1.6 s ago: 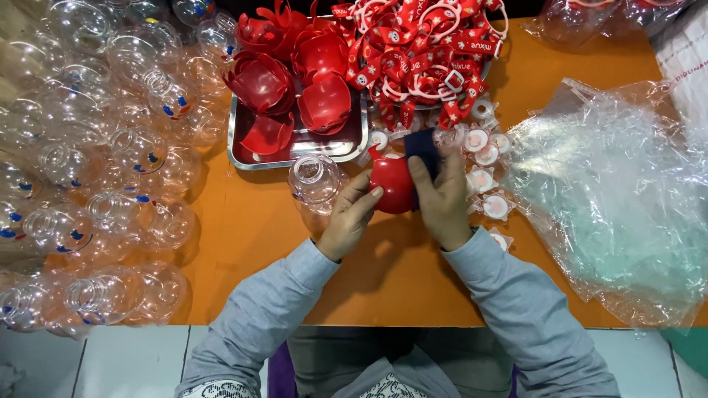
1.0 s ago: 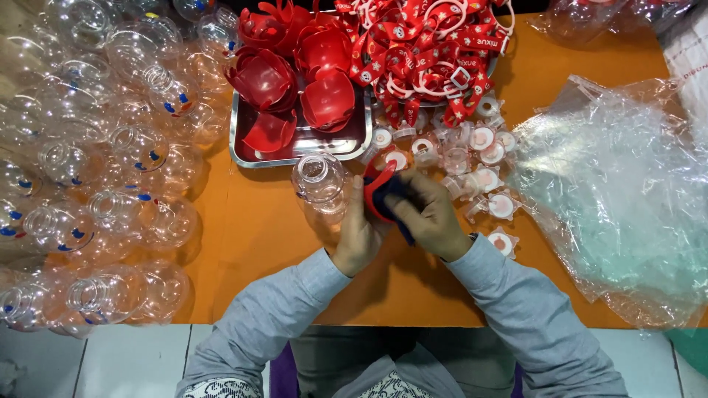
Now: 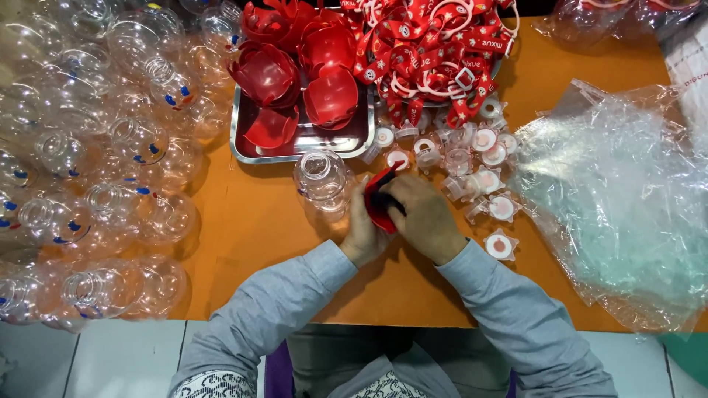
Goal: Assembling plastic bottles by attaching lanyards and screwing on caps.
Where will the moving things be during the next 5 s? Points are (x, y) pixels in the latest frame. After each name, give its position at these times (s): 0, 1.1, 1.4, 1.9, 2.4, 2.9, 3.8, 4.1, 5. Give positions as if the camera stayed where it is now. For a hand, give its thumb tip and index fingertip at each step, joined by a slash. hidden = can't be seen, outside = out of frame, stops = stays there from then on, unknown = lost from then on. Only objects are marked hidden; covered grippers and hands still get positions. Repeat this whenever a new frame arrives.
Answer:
red plastic cape-shaped shell: (379, 200) (384, 190) (383, 200) (380, 196) (387, 200) (383, 194) (386, 193) (384, 191) (387, 184)
dark blue cloth: (383, 198) (383, 200) (391, 182) (392, 194) (410, 169) (384, 187) (388, 199) (385, 193) (383, 201)
right hand: (389, 205)/(383, 192) (371, 206)/(369, 194) (394, 200)/(388, 187) (387, 186)/(398, 173) (407, 177)/(402, 167) (386, 201)/(380, 191) (374, 203)/(371, 189) (378, 204)/(377, 196) (384, 212)/(367, 206)

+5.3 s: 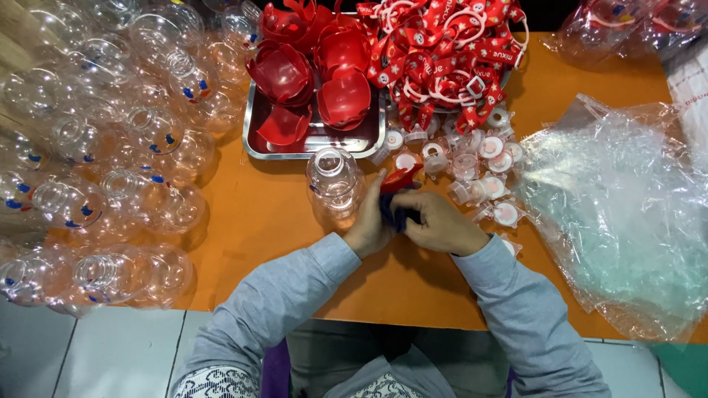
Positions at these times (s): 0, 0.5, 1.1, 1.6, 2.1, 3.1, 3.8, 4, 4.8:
dark blue cloth: (398, 210) (398, 195) (409, 178) (395, 205) (400, 191) (401, 187) (396, 189) (414, 171) (393, 210)
right hand: (402, 220)/(380, 212) (387, 199)/(387, 188) (412, 194)/(408, 183) (401, 216)/(388, 217) (400, 187)/(402, 185) (400, 206)/(394, 198) (401, 205)/(395, 195) (412, 185)/(410, 176) (396, 221)/(387, 215)

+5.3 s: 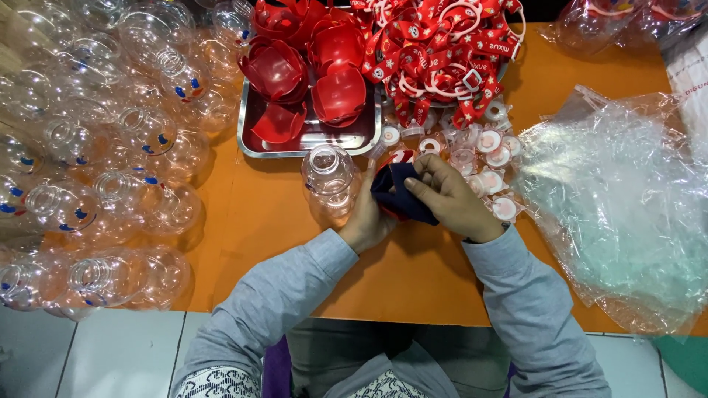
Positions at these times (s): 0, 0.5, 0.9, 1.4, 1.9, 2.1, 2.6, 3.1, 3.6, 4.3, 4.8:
dark blue cloth: (400, 192) (398, 191) (385, 194) (403, 186) (388, 190) (390, 204) (396, 199) (397, 193) (418, 165) (397, 200) (399, 202)
right hand: (402, 182)/(403, 177) (397, 177)/(412, 163) (393, 184)/(398, 209) (410, 187)/(406, 180) (399, 204)/(386, 198) (404, 206)/(384, 208) (394, 215)/(394, 209) (391, 206)/(382, 192) (412, 186)/(408, 170) (407, 212)/(382, 203) (406, 214)/(393, 209)

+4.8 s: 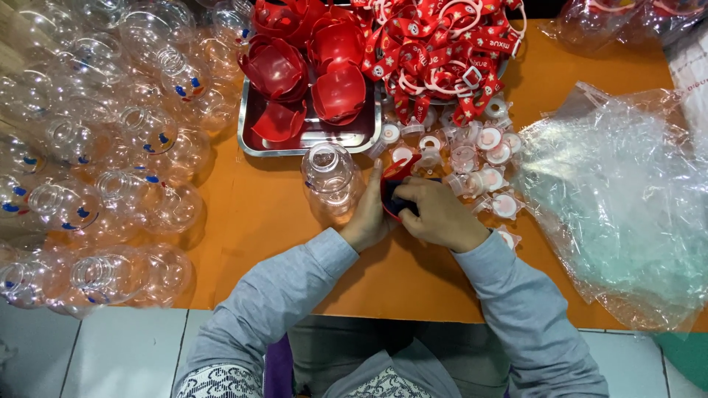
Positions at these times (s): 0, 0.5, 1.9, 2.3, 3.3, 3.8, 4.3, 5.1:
dark blue cloth: (398, 199) (397, 187) (397, 180) (408, 171) (408, 172) (408, 172) (411, 171) (405, 194)
right hand: (405, 210)/(393, 206) (387, 199)/(385, 185) (382, 183)/(385, 178) (413, 189)/(406, 178) (416, 186)/(406, 173) (412, 188)/(403, 178) (398, 171)/(403, 165) (399, 208)/(393, 197)

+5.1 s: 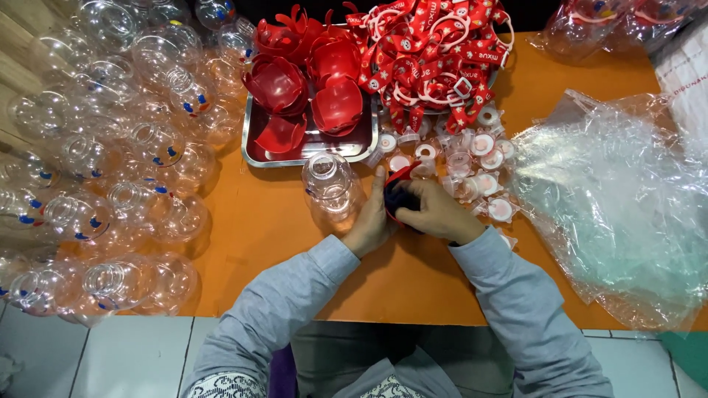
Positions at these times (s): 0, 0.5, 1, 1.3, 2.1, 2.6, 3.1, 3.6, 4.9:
red plastic cape-shaped shell: (396, 192) (396, 192) (396, 193) (399, 185) (412, 214) (399, 206) (391, 191) (416, 175) (389, 230)
dark blue cloth: (400, 199) (398, 187) (402, 179) (399, 206) (422, 202) stops
clear plastic bottle: (332, 186) (332, 186) (332, 186) (332, 186) (332, 186) (332, 186) (332, 186) (332, 186) (350, 202)
left hand: (378, 165)/(418, 179) (381, 164)/(420, 172) (379, 170)/(409, 174) (383, 170)/(414, 180) (412, 218)/(401, 175) (395, 217)/(380, 199) (391, 208)/(378, 187) (409, 211)/(384, 187) (377, 220)/(350, 182)
right hand: (397, 215)/(391, 204) (399, 202)/(392, 191) (403, 195)/(394, 185) (408, 210)/(391, 213) (405, 220)/(399, 224) (434, 178)/(410, 175) (413, 200)/(411, 186) (457, 155)/(439, 173) (391, 192)/(392, 215)

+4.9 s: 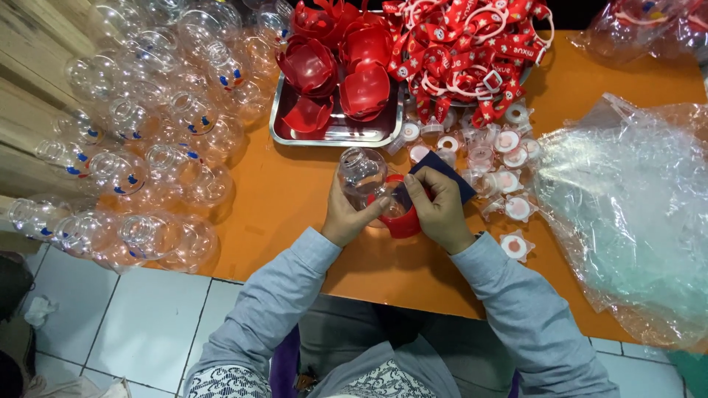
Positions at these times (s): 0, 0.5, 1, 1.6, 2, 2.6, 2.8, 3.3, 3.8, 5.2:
red plastic cape-shaped shell: (403, 212) (404, 214) (405, 215) (399, 215) (397, 215) (389, 191) (398, 193) (378, 182) stops
clear plastic bottle: (367, 185) (371, 189) (372, 189) (366, 187) (370, 191) (377, 189) (391, 189) (378, 179) (376, 186) (374, 190)
left hand: (392, 202)/(369, 163) (388, 208)/(372, 169) (390, 211)/(374, 170) (388, 205)/(366, 168) (393, 213)/(373, 167) (360, 198)/(360, 152) (379, 228)/(370, 151) (386, 210)/(357, 156) (396, 215)/(365, 169) (390, 224)/(359, 159)
right hand: (408, 175)/(407, 198) (407, 174)/(409, 198) (408, 174)/(410, 198) (408, 177)/(403, 200) (406, 176)/(405, 202) (358, 230)/(399, 151) (376, 230)/(403, 147) (365, 212)/(384, 155) (358, 222)/(392, 153) (377, 217)/(393, 167)

